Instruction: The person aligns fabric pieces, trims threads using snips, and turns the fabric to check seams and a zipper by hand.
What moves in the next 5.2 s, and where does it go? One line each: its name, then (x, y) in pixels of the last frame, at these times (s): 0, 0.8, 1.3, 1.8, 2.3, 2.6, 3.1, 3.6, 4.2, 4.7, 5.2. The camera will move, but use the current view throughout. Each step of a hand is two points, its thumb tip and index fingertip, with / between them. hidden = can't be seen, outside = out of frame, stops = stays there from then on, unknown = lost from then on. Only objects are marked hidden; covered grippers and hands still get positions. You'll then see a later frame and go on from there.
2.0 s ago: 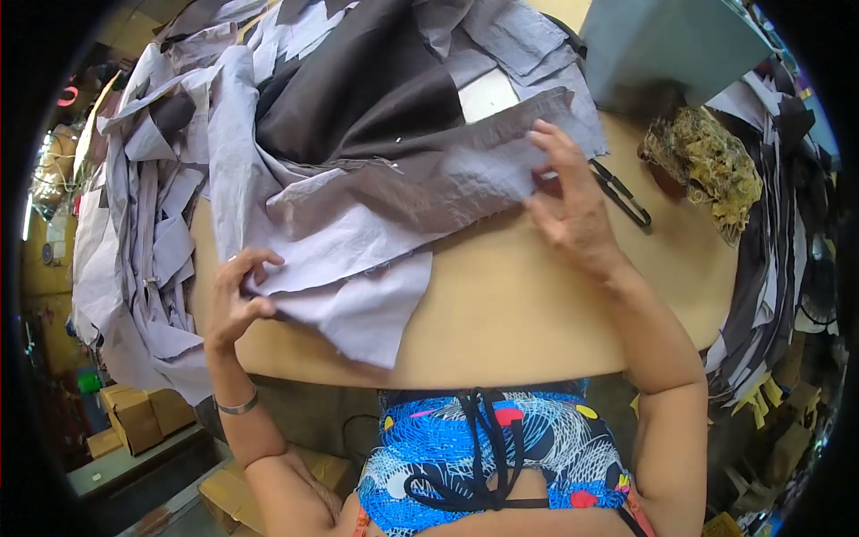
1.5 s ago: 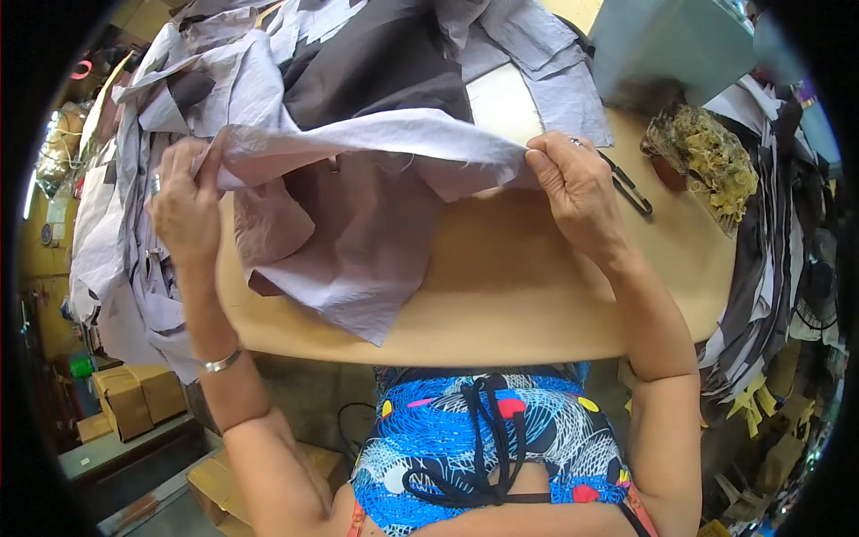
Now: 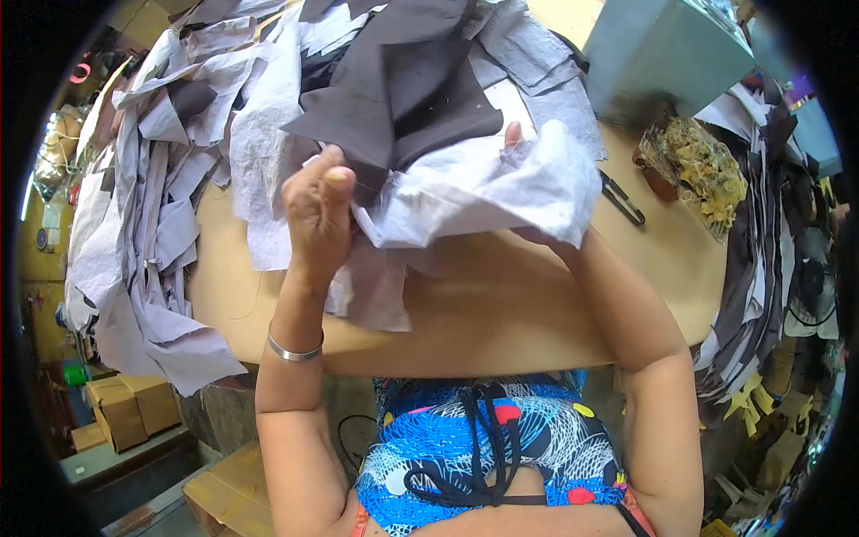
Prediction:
lavender and dark grey sewn fabric piece: (396, 154) (388, 189) (390, 170) (388, 189) (407, 186) (402, 172) (415, 187) (437, 186) (451, 189) stops
left hand: (337, 160)/(340, 190) (385, 230)/(386, 197) (394, 235)/(381, 201) (443, 302)/(438, 285) (435, 260)/(440, 220) (474, 246)/(484, 218) (490, 296)/(509, 274) (518, 317)/(529, 290) (526, 304)/(533, 286) (528, 298)/(533, 290) (531, 296)/(543, 287)
right hand: (475, 175)/(473, 144) (507, 191)/(469, 170) (478, 160)/(466, 155) (454, 188)/(455, 180) (535, 228)/(524, 164) (525, 227)/(505, 183) (530, 237)/(514, 174) (561, 291)/(557, 251) (548, 302)/(550, 266) (562, 289)/(568, 247) (565, 285)/(567, 247)

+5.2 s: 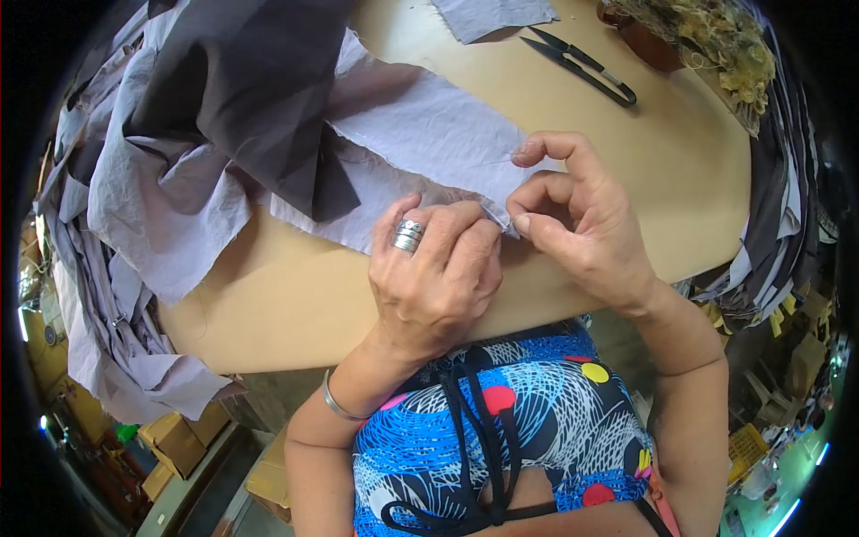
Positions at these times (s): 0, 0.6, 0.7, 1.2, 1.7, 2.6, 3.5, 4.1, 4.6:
left hand: (480, 237)/(489, 226) (485, 238)/(489, 221) (483, 236)/(488, 220) (480, 235)/(483, 225) (480, 243)/(486, 235) (488, 239)/(490, 236) (489, 245)/(493, 241) (476, 248)/(489, 240) (476, 254)/(487, 246)
right hand: (523, 216)/(514, 158) (514, 225)/(510, 161) (514, 225)/(510, 161) (521, 218)/(522, 151) (523, 227)/(526, 157) (516, 228)/(501, 181) (510, 224)/(494, 167) (491, 215)/(483, 168) (479, 215)/(465, 166)

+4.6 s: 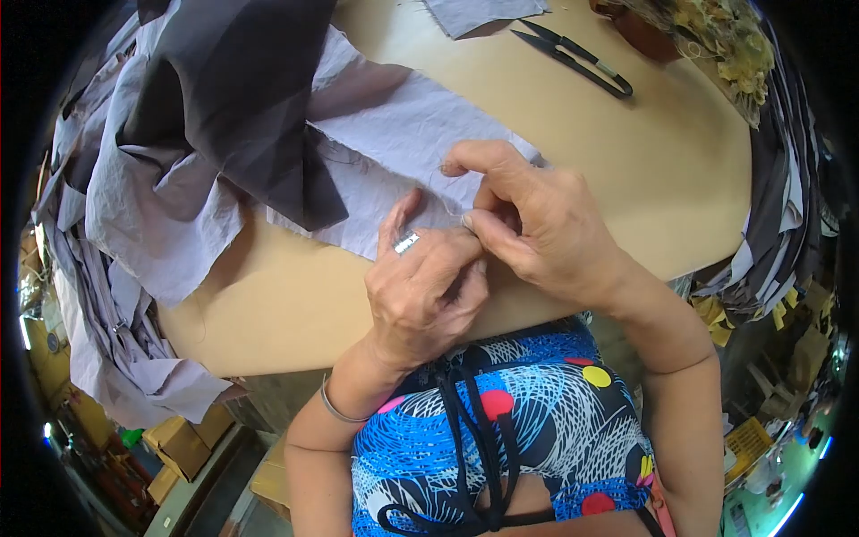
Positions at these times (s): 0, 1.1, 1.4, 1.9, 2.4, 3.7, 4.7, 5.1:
left hand: (469, 253)/(480, 245) (450, 253)/(469, 233) (459, 267)/(476, 233) (459, 252)/(500, 203) (469, 232)/(490, 203) (475, 243)/(510, 205) (485, 263)/(510, 225) (487, 283)/(526, 244)
right hand: (470, 213)/(454, 163) (530, 152)/(516, 81) (531, 139)/(506, 73) (531, 135)/(505, 74) (532, 132)/(507, 73) (525, 134)/(496, 82) (505, 124)/(459, 77) (582, 75)/(572, 36)

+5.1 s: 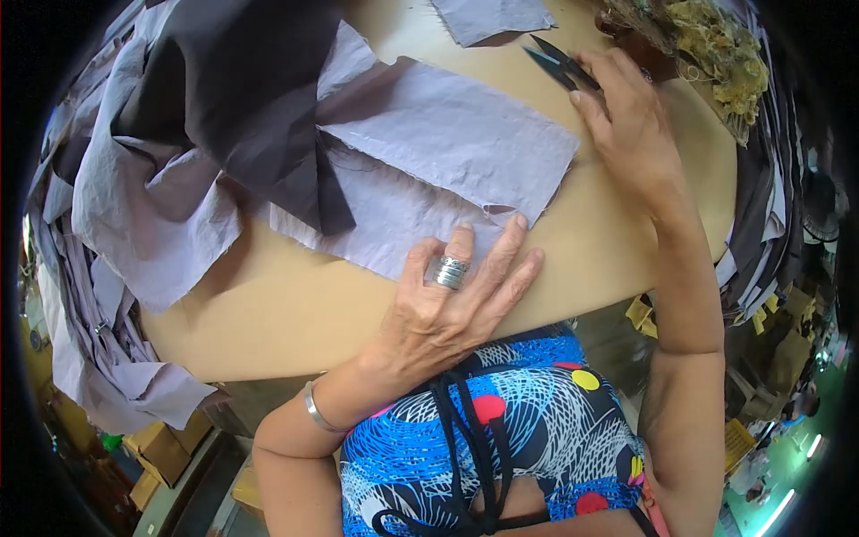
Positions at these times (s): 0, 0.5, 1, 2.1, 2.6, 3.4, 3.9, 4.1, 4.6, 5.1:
lavender and dark grey sewn fabric piece: (309, 137) (309, 144) (305, 149) (303, 154) (305, 156) (297, 161) stops
black thread snips: (570, 72) (539, 211) (502, 206) (484, 198) (514, 210) (438, 181) (481, 182) (506, 200) (448, 183) (373, 160)
left hand: (486, 288)/(525, 251) (499, 288)/(522, 249) (491, 296)/(525, 255) (486, 296)/(523, 260) (500, 294)/(522, 252) (490, 304)/(519, 273) (493, 296)/(526, 259) (492, 294)/(529, 253) (493, 301)/(520, 272) (488, 306)/(526, 271)
right hand: (584, 91)/(577, 53) (571, 227)/(542, 187) (529, 228)/(520, 204) (513, 218)/(501, 191) (558, 230)/(524, 192) (459, 219)/(467, 184) (522, 200)/(484, 167) (545, 219)/(507, 184) (478, 217)/(477, 185) (421, 182)/(430, 168)

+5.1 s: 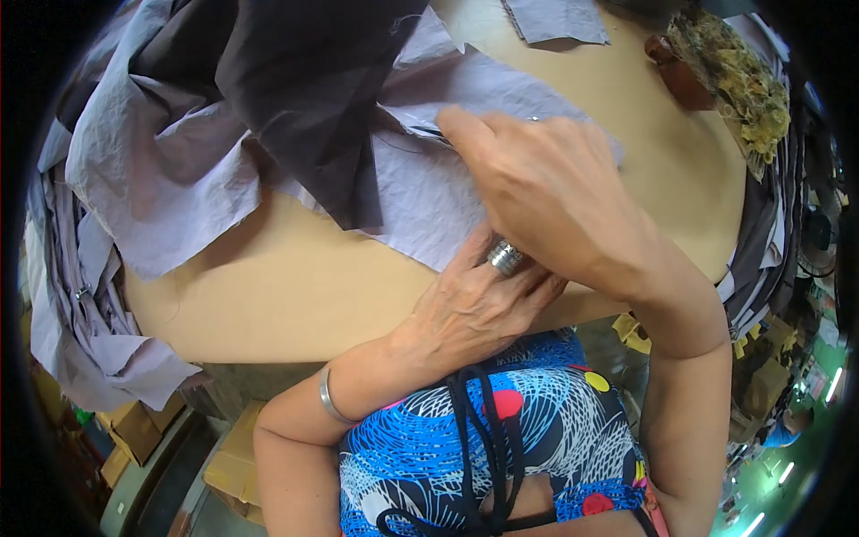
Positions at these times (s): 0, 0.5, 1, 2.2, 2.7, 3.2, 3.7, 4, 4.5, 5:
lavender and dark grey sewn fabric piece: (336, 132) (324, 133) (352, 119) (372, 110) (377, 110) (387, 106) (380, 112) (377, 113) (375, 117) (374, 121)
black thread snips: (435, 136) (526, 98) (599, 78) (612, 102) (612, 102) (612, 102) (632, 148) (686, 153) (567, 214) (552, 216)
left hand: (515, 303)/(556, 271) (531, 299)/(556, 259) (509, 282)/(532, 239) (514, 272)/(530, 250) (500, 256)/(528, 230) (501, 257)/(528, 231) (487, 269)/(524, 232) (492, 268)/(526, 231) (503, 280)/(534, 241) (505, 285)/(537, 250)
right hand: (479, 167)/(491, 155) (386, 83)/(370, 66) (601, 96)/(590, 39) (562, 135)/(529, 88) (563, 131)/(532, 83) (568, 136)/(529, 92) (623, 156)/(630, 107) (666, 155)/(672, 128) (597, 246)/(575, 195) (581, 252)/(563, 199)

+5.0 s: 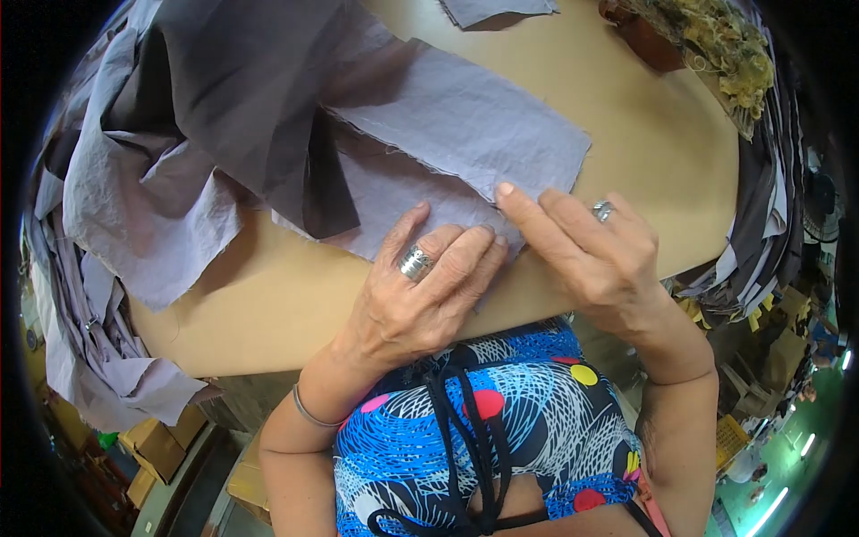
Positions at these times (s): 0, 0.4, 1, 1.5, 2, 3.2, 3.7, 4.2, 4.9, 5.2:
lavender and dark grey sewn fabric piece: (314, 137) (315, 138) (315, 137) (313, 139) (318, 132) (326, 123) (331, 120) (328, 125) (321, 125) (327, 116)
black thread snips: (499, 205) (512, 219) (523, 212) (540, 192) (647, 156) (647, 156) (647, 156) (647, 156) (647, 156) hidden
left hand: (468, 281)/(495, 242) (469, 284)/(496, 246) (469, 279)/(499, 249) (469, 283)/(504, 241) (466, 272)/(494, 230) (451, 243)/(491, 189) (464, 239)/(492, 195) (477, 243)/(499, 192) (467, 247)/(507, 201) (455, 244)/(488, 198)
right hand: (544, 239)/(512, 185) (558, 246)/(523, 198) (570, 242)/(537, 191) (542, 204)/(517, 151) (531, 124)/(513, 62) (512, 104)/(472, 60) (522, 100)/(484, 50) (520, 101)/(485, 55) (519, 108)/(478, 64) (497, 76)/(438, 20)

